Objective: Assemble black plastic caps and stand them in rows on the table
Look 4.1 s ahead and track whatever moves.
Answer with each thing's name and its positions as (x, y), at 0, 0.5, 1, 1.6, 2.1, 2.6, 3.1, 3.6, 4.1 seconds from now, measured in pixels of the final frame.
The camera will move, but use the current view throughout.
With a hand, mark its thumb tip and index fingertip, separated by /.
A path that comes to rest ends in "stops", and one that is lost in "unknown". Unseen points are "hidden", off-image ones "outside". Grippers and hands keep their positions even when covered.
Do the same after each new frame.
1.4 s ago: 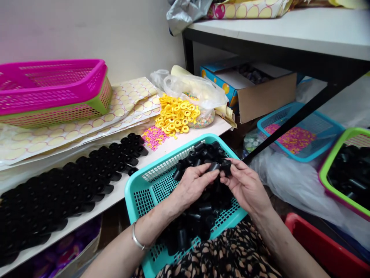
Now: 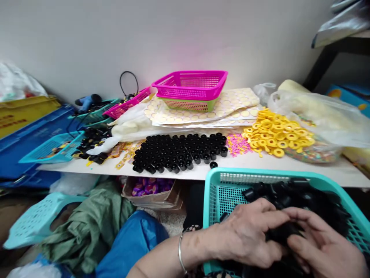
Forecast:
black plastic cap: (277, 232) (161, 179) hidden hidden hidden hidden hidden hidden hidden
black plastic cap: hidden hidden hidden (229, 197) (236, 196) (231, 193) (244, 204) (250, 210) (244, 202)
black plastic cylinder: hidden hidden hidden hidden hidden hidden (268, 193) (269, 203) (274, 205)
left hand: (291, 255)/(296, 236) (168, 178)/(167, 177) (169, 171)/(163, 170) (232, 204)/(236, 193) (249, 210)/(243, 195) (244, 205)/(238, 191) (256, 217)/(254, 205) (265, 226)/(267, 215) (261, 218)/(259, 205)

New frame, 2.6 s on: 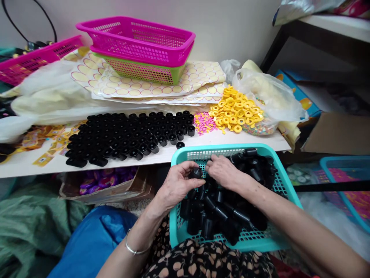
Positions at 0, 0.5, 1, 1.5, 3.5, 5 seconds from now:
black plastic cap: (195, 173) (207, 181) (212, 186) (206, 180) (106, 163) hidden
black plastic cylinder: hidden (228, 167) (227, 176) (231, 177) hidden hidden
left hand: (207, 182)/(202, 170) (217, 191)/(215, 180) (224, 197)/(226, 186) (221, 191)/(220, 179) (114, 163)/(103, 162) (116, 154)/(90, 150)
right hand: (212, 172)/(211, 176) (229, 175)/(227, 156) (229, 184)/(228, 165) (231, 185)/(233, 170) (204, 181)/(203, 170) (192, 162)/(194, 166)

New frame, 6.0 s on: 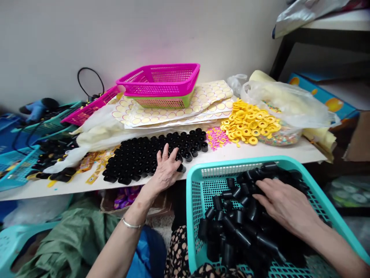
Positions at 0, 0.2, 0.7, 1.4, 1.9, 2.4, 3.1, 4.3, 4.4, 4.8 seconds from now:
black plastic cap: hidden hidden hidden (233, 197) (242, 195) (237, 194) (242, 203) (180, 172) (179, 170) (180, 166)
black plastic cylinder: hidden hidden (285, 204) (281, 216) (263, 215) (257, 211) (257, 213) hidden hidden hidden
left hand: (177, 171)/(183, 165) (180, 168)/(185, 161) (224, 198)/(226, 203) (240, 207)/(237, 197) (245, 192)/(241, 184) (249, 198)/(241, 188) (256, 211)/(246, 196) (186, 173)/(183, 172) (186, 171)/(184, 173) (186, 179)/(184, 177)
right hand: (259, 194)/(259, 189) (257, 193)/(257, 193) (280, 211)/(279, 193) (281, 226)/(276, 209) (259, 224)/(259, 208) (257, 218)/(251, 203) (251, 219)/(253, 202) (243, 194)/(241, 198) (236, 198)/(235, 203) (233, 196)/(229, 195)

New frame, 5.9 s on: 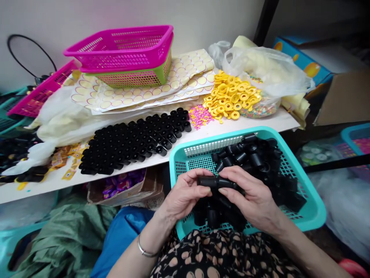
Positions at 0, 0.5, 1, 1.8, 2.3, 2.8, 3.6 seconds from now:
black plastic cap: (206, 181) (210, 181) (175, 176) (150, 162) (150, 157) hidden hidden
black plastic cylinder: hidden hidden hidden (251, 160) (269, 165) (305, 173) (297, 192)
left hand: (208, 186)/(210, 174) (208, 175)/(213, 173) (172, 171)/(178, 165) (158, 163)/(151, 158) (160, 154)/(154, 157) (171, 158)/(166, 153) (238, 156)/(239, 152)
right hand: (224, 188)/(219, 179) (221, 190)/(216, 181) (214, 194)/(219, 168) (248, 163)/(249, 157) (264, 170)/(268, 157) (300, 179)/(304, 163) (286, 197)/(289, 179)

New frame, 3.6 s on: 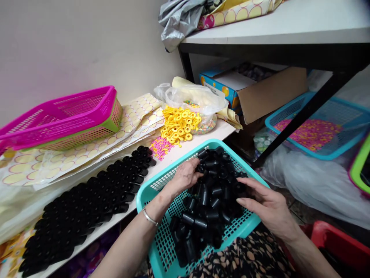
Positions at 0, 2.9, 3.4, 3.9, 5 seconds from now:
black plastic cylinder: (245, 190) outside outside (286, 180) (232, 171)
right hand: (240, 199)/(237, 181) outside outside (264, 183)/(262, 172) (236, 171)/(234, 162)

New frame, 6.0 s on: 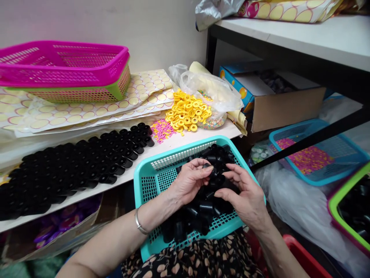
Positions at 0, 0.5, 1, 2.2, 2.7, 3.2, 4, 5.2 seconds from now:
black plastic cap: (213, 174) (214, 176) hidden (91, 190) hidden hidden hidden hidden
black plastic cap: hidden hidden hidden hidden hidden hidden (204, 179) (197, 184)
black plastic cylinder: hidden hidden hidden hidden hidden (211, 176) (222, 183) (215, 183)
left hand: (216, 170)/(211, 165) (217, 174)/(211, 166) (223, 184)/(230, 182) (103, 185)/(90, 187) (157, 188)/(161, 188) unknown
right hand: (216, 189)/(226, 166) (217, 186)/(227, 167) (216, 185)/(224, 162) (202, 185)/(201, 181) (195, 180)/(189, 171) (208, 184)/(209, 169) (220, 190)/(227, 172) (214, 191)/(220, 174)

